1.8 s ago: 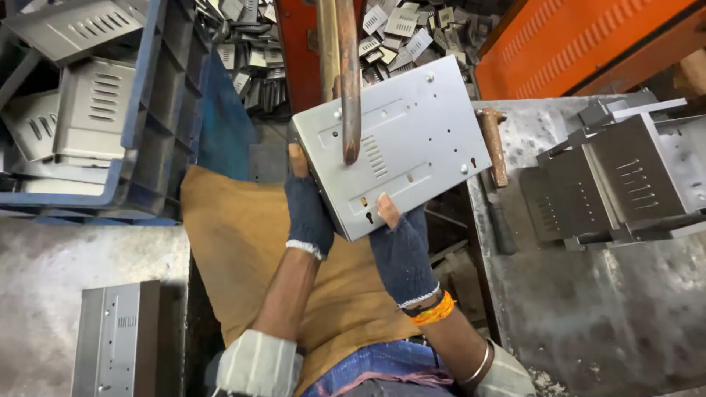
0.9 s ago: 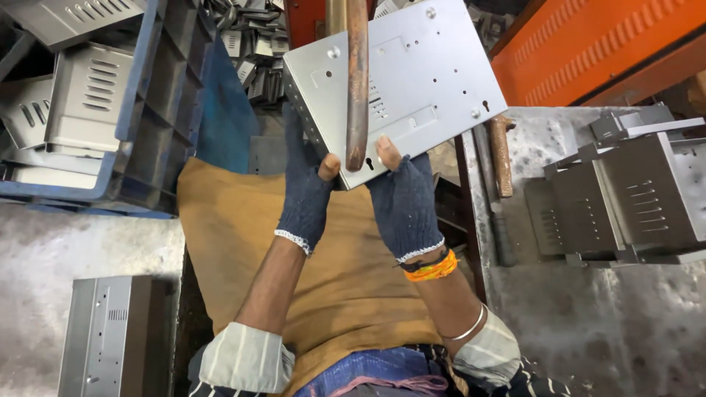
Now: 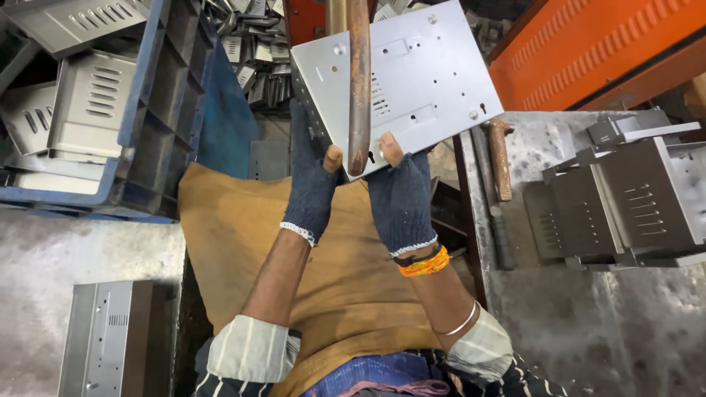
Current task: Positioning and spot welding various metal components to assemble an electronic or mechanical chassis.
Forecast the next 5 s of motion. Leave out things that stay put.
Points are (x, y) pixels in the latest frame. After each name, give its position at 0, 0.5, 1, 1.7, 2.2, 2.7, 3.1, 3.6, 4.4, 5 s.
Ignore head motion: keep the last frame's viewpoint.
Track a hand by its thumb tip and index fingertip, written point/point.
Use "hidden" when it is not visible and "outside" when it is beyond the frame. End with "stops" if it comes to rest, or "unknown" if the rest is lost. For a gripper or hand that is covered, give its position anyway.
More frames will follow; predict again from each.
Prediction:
grey metal chassis with louvered end panel: (395, 88) (401, 83) (403, 92) (401, 130) (403, 125) (407, 135) (407, 128) (410, 101) (408, 85) (393, 89)
left hand: (342, 150)/(297, 100) (336, 147)/(299, 97) (339, 149)/(304, 99) (214, 171)/(250, 150) (325, 167)/(336, 132) (220, 154)/(238, 120) (321, 181)/(326, 141) (331, 164)/(344, 140) (330, 168)/(341, 143) (372, 183)/(353, 148)
right hand: (388, 139)/(390, 113) (376, 156)/(378, 130) (386, 148)/(403, 111) (432, 177)/(417, 154) (440, 140)/(425, 128) (440, 174)/(425, 146) (449, 153)/(428, 137) (435, 134)/(432, 110) (444, 115)/(434, 89) (434, 108)/(425, 81)

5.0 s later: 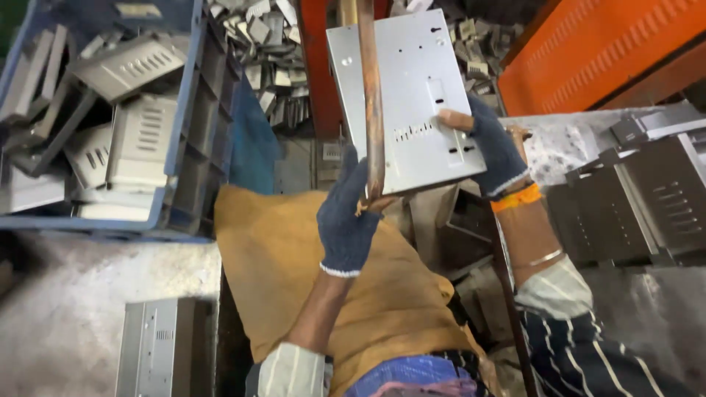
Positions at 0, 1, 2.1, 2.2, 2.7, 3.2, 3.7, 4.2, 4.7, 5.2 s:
grey metal chassis with louvered end panel: (406, 105) (360, 111) (438, 152) (442, 145) (437, 142) (435, 148) (347, 238) (345, 215) (301, 155) (302, 153)
left hand: (392, 191)/(373, 160) (308, 210)/(296, 172) (374, 189)/(348, 132) (375, 195)/(347, 128) (367, 192)/(349, 126) (299, 167)/(347, 130) (290, 239)/(300, 244) (341, 197)/(321, 223) (357, 161)/(336, 163) (357, 160)/(340, 161)
right hand: (445, 118)/(435, 95) (398, 131)/(388, 108) (400, 144)/(420, 162) (400, 146)/(421, 167) (393, 146)/(412, 164) (393, 150)/(416, 167) (420, 198)/(404, 214) (455, 205)/(443, 184) (381, 203)/(395, 141) (375, 201)/(390, 143)

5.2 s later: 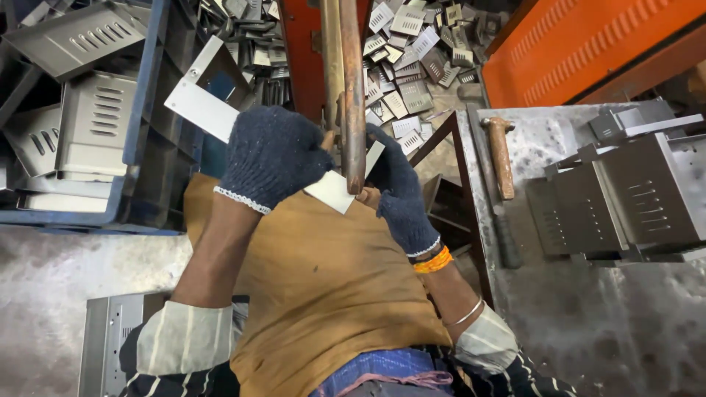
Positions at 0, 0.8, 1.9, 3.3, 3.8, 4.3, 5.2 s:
grey metal chassis with louvered end panel: (268, 138) (280, 120) outside hidden hidden hidden (653, 208)
grey perforated metal chassis plate: (113, 342) (113, 342) hidden (96, 374) (51, 290) (236, 204) (496, 100)
small louvered metal end panel: (99, 124) (99, 124) (99, 124) (99, 124) (99, 124) (95, 108) (186, 204)
left hand: (331, 148)/(312, 149) (331, 130)/(318, 125) (585, 271)/(605, 262) (140, 365)/(108, 357) (1, 287)/outside (65, 104)/(51, 120) (172, 198)/(197, 167)
right hand: (348, 194)/(368, 131) (390, 147)/(390, 124) outside (213, 321)/(177, 319) (198, 277)/(187, 256) (282, 247)/(291, 216) (492, 149)/(492, 113)

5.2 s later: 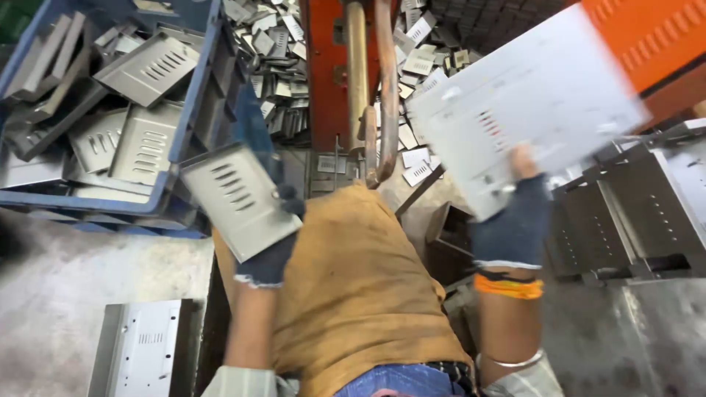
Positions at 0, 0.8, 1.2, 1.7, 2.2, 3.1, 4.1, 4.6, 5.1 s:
grey perforated metal chassis plate: (527, 110) (424, 172) (423, 176) (423, 118) (417, 111) (428, 125) (433, 124) (437, 127) (434, 117)
small louvered metal end panel: (239, 202) (352, 221) (349, 209) (353, 155) (347, 148) (354, 168) (413, 208) (421, 210) (433, 203)
left hand: (228, 195)/(254, 168) (327, 190)/(352, 191) (334, 194)/(368, 182) (397, 211)/(344, 141) (389, 199)/(334, 133) (329, 192)/(341, 150) (361, 184)/(368, 167) (371, 190)/(377, 171) (400, 203)/(375, 162)
right hand: (524, 154)/(520, 126) (420, 218)/(422, 194) (424, 222)/(427, 197) (426, 158)/(421, 137) (420, 150)/(421, 130) (424, 170)/(435, 143) (464, 144)/(457, 129) (463, 146)/(459, 124) (467, 130)/(455, 116)

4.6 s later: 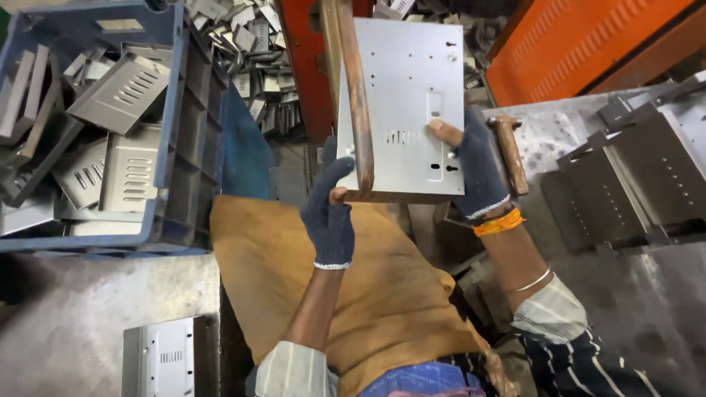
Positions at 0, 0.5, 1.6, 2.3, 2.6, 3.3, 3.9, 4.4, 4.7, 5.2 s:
grey perforated metal chassis plate: (403, 108) (394, 107) (391, 108) (425, 206) (434, 136) (395, 117) (363, 235) (322, 177) (319, 132) (299, 118)
small louvered metal end panel: (399, 197) (409, 197) (381, 198) (364, 177) (355, 178) (330, 155) (333, 245) (405, 195) (394, 163) (400, 166)
left hand: (342, 185)/(347, 163) (376, 193)/(341, 155) (307, 196)/(296, 176) (353, 167)/(324, 149) (363, 177)/(329, 115) (353, 167)/(335, 111) (263, 241)/(288, 218) (354, 148)/(324, 158) (353, 142)/(326, 154) (352, 158)/(334, 153)
right hand: (433, 125)/(427, 101) (434, 107)/(423, 93) (401, 117)/(387, 100) (426, 147)/(438, 121) (385, 125)/(406, 143) (384, 129)/(404, 144) (400, 182)/(410, 212) (384, 196)/(390, 136) (371, 192)/(384, 134) (388, 186)/(395, 147)

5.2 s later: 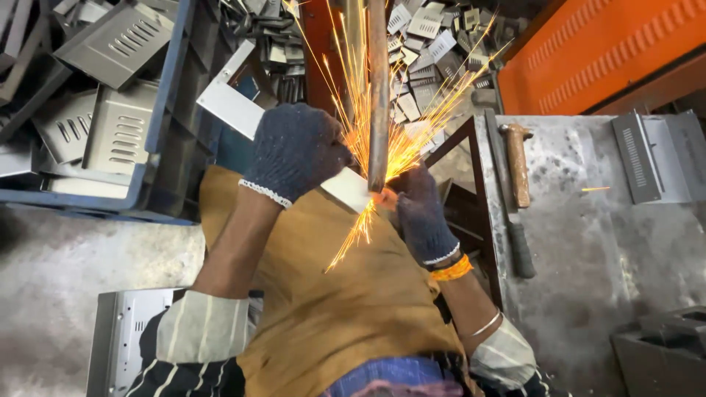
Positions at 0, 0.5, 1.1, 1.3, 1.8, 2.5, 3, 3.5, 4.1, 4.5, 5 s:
grey perforated metal chassis plate: (292, 138) (323, 199) (598, 232) (652, 216) (603, 255) stops
grey perforated metal chassis plate: (127, 336) (127, 336) (127, 336) (127, 336) (127, 336) outside (354, 43) (455, 138) (407, 161) (412, 162) (421, 170)
small louvered metal end panel: hidden (442, 262) (638, 283) (574, 231) (538, 256) stops
small louvered metal end panel: (119, 132) (119, 132) (119, 132) (119, 132) (119, 132) (119, 132) (102, 127) (14, 176) (306, 243) (324, 213) (338, 200)
left hand: (352, 159)/(334, 151) (352, 150)/(334, 155) (572, 317)/(598, 288) (513, 287)/(508, 279) (267, 252)/(271, 218) (131, 380)/(107, 345) (90, 126)/(51, 115) (47, 200)/(23, 167) (305, 228)/(332, 223) (298, 189)/(333, 206) (312, 171)/(340, 164)
right hand: (385, 193)/(398, 152) (422, 156)/(397, 130) (700, 228)/(669, 244) (599, 214)/(611, 213) (378, 213)/(378, 209) (150, 344)/(68, 338) (349, 231)/(359, 195) (469, 167)/(464, 149) (415, 202)/(411, 178) (405, 211)/(409, 186) (405, 216)/(418, 187)

